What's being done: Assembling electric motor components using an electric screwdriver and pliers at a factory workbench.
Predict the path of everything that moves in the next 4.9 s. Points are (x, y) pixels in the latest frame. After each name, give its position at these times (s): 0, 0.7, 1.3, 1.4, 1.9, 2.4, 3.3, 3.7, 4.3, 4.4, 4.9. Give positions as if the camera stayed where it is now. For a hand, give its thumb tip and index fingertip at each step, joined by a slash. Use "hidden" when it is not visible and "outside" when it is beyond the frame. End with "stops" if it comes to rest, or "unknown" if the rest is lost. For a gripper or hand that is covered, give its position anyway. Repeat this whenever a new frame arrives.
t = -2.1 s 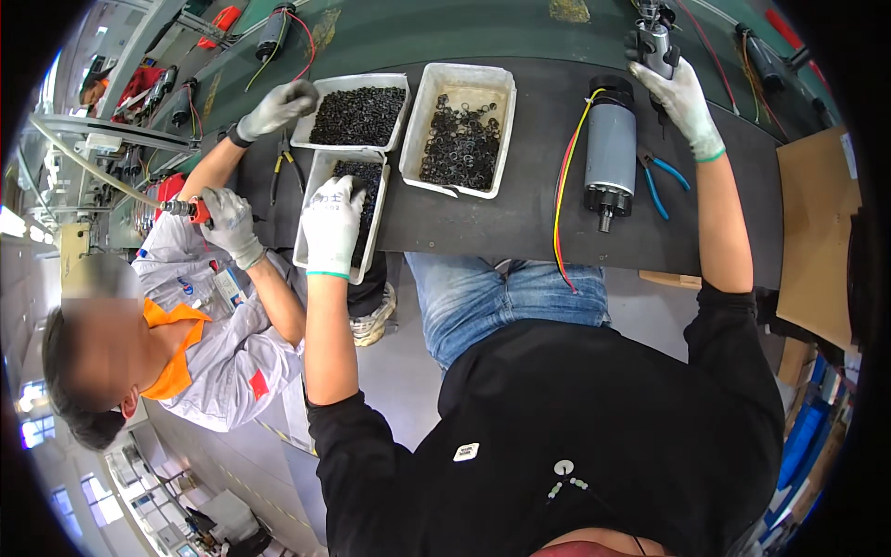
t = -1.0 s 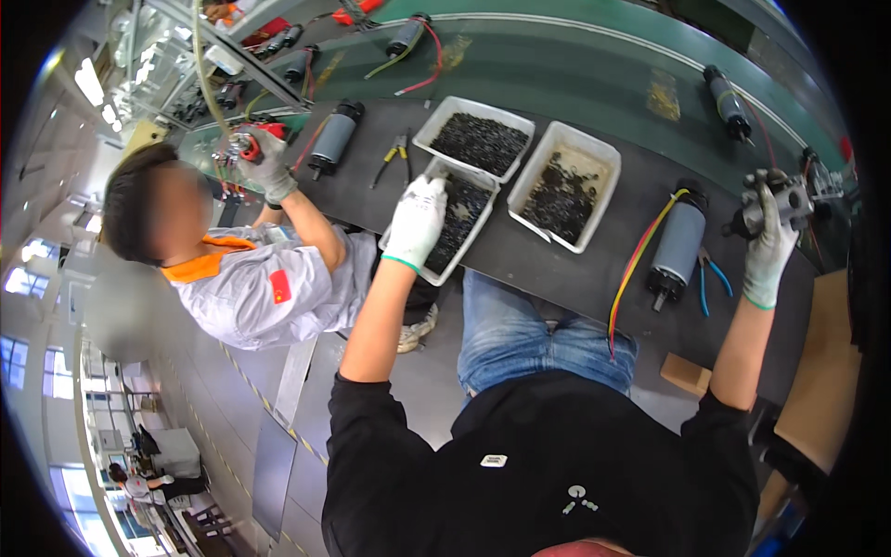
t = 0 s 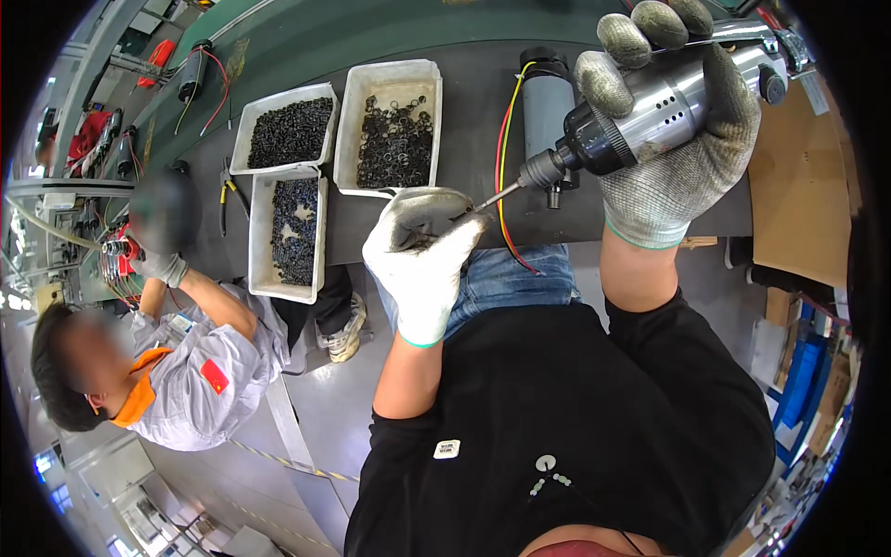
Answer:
silver power screwdriver: (661, 111) (646, 131) (656, 119) (650, 116) (635, 118) (656, 130) (618, 138) (596, 143) (687, 158) (676, 155) (684, 149)
left hand: (474, 220)/(446, 203) (486, 223)/(469, 215) (502, 216)/(475, 206) (502, 218)/(473, 210) (501, 219)/(467, 212) (528, 199)/(506, 192) (535, 199)/(514, 204) (536, 198)/(513, 203) (530, 196)/(507, 202) (532, 196)/(508, 201) (289, 135)/(277, 126)
right hand: (740, 75)/outside (732, 88)/(690, 21) (722, 93)/(677, 17) (715, 87)/(670, 14) (697, 85)/(653, 19) (701, 112)/(683, 52) (569, 134)/(571, 95) (539, 139)/(541, 106) (715, 134)/(720, 94) (699, 130)/(699, 93) (666, 121)/(670, 88)

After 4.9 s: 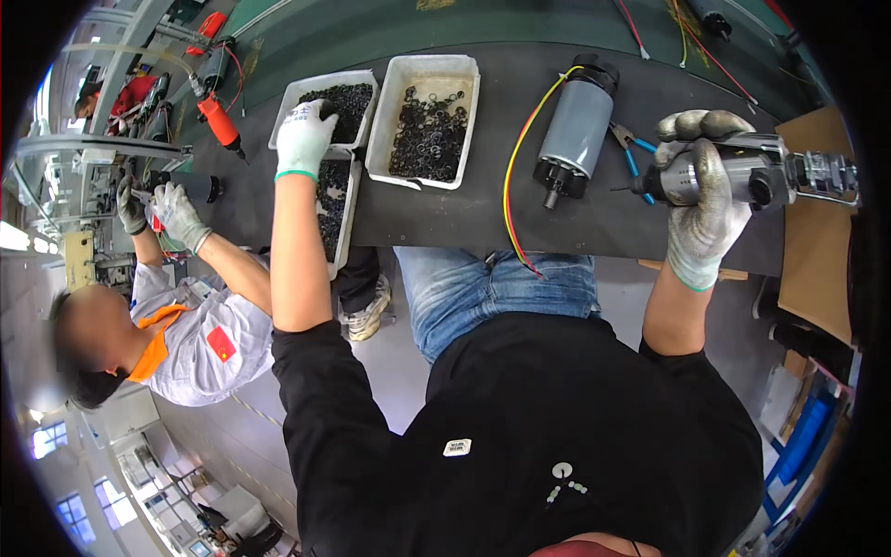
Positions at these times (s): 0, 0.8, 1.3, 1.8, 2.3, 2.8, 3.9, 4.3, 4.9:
silver power screwdriver: (717, 177) (703, 167) (685, 181) (674, 186) (654, 188) (642, 186) (635, 43) stops
grey cylindrical motor with wires: (576, 128) (576, 128) (576, 128) (576, 128) (574, 126) (574, 124) (578, 121) (573, 104) (514, 39)
left hand: (328, 115)/(317, 105) (352, 125)/(351, 115) (512, 224)/(487, 210) (528, 221)/(509, 199) (560, 202)/(540, 205) (562, 202)/(543, 205) (591, 137)/(553, 97) (583, 135)/(535, 100) (567, 150)/(502, 97)
right hand: (702, 144)/(710, 109) (749, 152)/(748, 102) (794, 179)/(772, 87) (767, 180)/(756, 120) (631, 165)/(640, 124) (602, 163)/(612, 123) (717, 90)/(742, 90) (592, 136)/(606, 105) (513, 64)/(535, 21)

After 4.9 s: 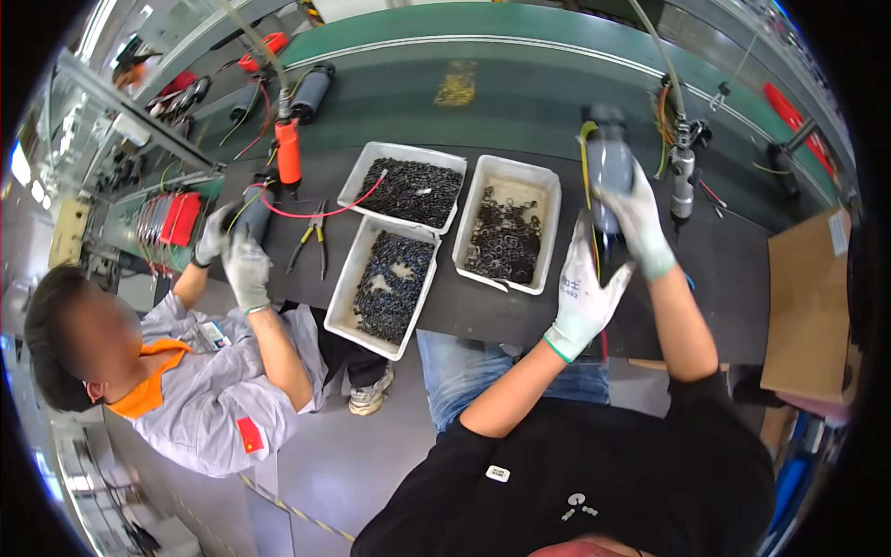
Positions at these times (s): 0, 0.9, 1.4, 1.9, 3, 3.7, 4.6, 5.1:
grey cylindrical motor with wires: (608, 170) (588, 81) stops
grey cylindrical motor with wires: (685, 123) (685, 123) (727, 94) (779, 365) (614, 225) (622, 234) stops
blue-handled pliers: (681, 272) (681, 272) (681, 272) (681, 272) (681, 272) (681, 272) (684, 285) (656, 315)
left hand: (627, 269)/(586, 216) (632, 305)/(631, 276) (637, 300)/(634, 264) (726, 381)/(742, 323) (510, 197)/(506, 181) (505, 201)/(495, 180) (578, 244)/(582, 249) (612, 293)/(614, 297)
right hand: (594, 189)/(612, 154) (720, 140)/(726, 144) (708, 120)/(720, 100) (768, 369)/(808, 306) (608, 257)/(608, 231) (687, 292)/(698, 270) (673, 313)/(678, 305) (651, 334)/(660, 331)

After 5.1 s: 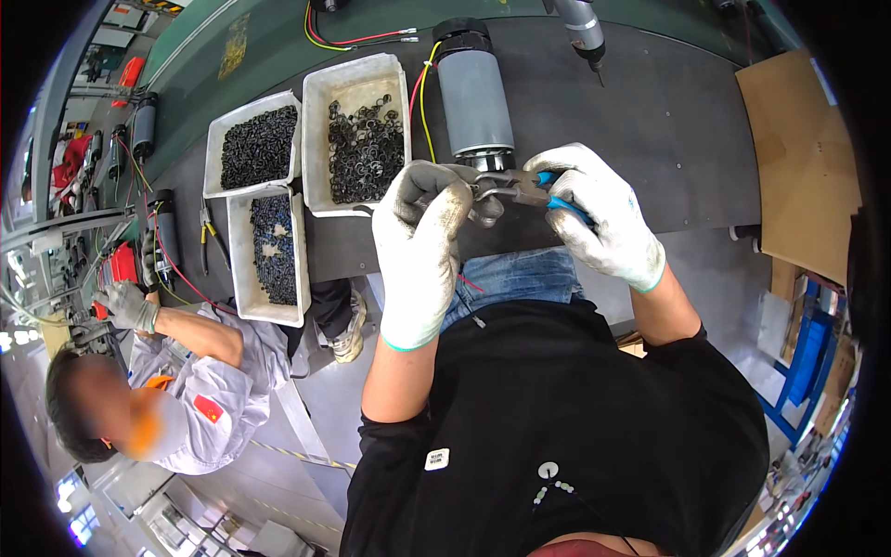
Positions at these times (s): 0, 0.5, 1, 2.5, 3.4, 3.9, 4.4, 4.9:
grey cylindrical motor with wires: (473, 97) (473, 97) (473, 97) (500, 119) (512, 128) (518, 133) (509, 130) (514, 139)
blue-handled pliers: (540, 191) (540, 191) (528, 185) (609, 76) (624, 46) (653, 69) (611, 88) (611, 85)
left hand: (452, 187)/(457, 191) (458, 186)/(464, 190) (459, 176)/(469, 179) (549, 163)/(449, 65) unknown
right hand: (550, 213)/(564, 205) (552, 215)/(566, 205) (544, 204)/(550, 192) (624, 115)/(635, 71) (635, 80)/(651, 30) (645, 78)/(669, 53) (625, 131)/(635, 93) (648, 124)/(655, 80)

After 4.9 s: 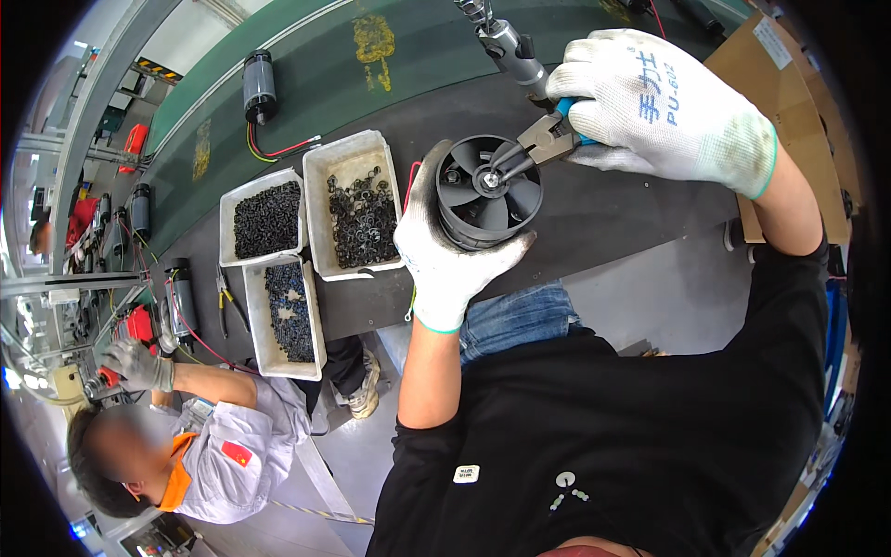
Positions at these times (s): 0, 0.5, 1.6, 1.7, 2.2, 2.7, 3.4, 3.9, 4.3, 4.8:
silver power screwdriver: (512, 57) (512, 57) (512, 57) (512, 57) (565, 73) (541, 187) (541, 218) (551, 256) (579, 246) (568, 221)
grey cylindrical motor with wires: (487, 194) (471, 176) (457, 164) stops
blue-handled pliers: (550, 136) (528, 119) (526, 191) stops
left hand: (525, 231)/(444, 148) (519, 209)/(422, 137) (277, 303)/(266, 301) (273, 304)/(262, 302) (373, 287)/(365, 274) (437, 285)/(427, 273) (441, 294)/(432, 283) (460, 298)/(445, 290) (466, 302)/(450, 285) (491, 265)/(468, 260)
right hand: (595, 156)/(591, 118) (549, 158)/(553, 125) (578, 121)/(591, 92) (577, 85)/(594, 42) (565, 14)/(541, 2) (672, 77)/(555, 12) (629, 115)/(545, 65) (630, 175)/(561, 109) (632, 204)/(586, 135) (588, 209)/(555, 151)

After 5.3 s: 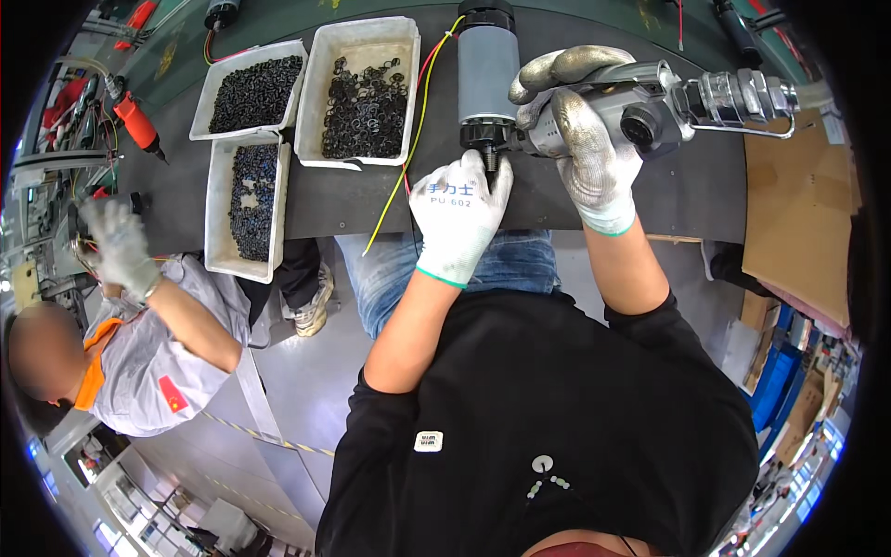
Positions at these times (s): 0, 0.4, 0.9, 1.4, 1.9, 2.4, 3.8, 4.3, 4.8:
silver power screwdriver: (606, 118) (599, 126) (706, 173) (658, 132) (657, 114) (673, 123) (679, 140) (671, 124) (625, 122)
left hand: (502, 163)/(477, 176) (502, 162)/(479, 176) (461, 179)/(436, 194) (263, 99)/(250, 88) (264, 94)/(246, 87) (245, 91)/(232, 98) (459, 209)/(416, 190) (491, 187)/(456, 170) (490, 164)/(464, 176)
right hand: (557, 102)/(560, 58) (535, 97)/(544, 67) (734, 162)/(747, 110) (641, 100)/(645, 70) (629, 79)/(636, 53) (650, 89)/(657, 64) (786, 151)/(763, 65) (735, 116)/(722, 61) (612, 89)/(611, 50)

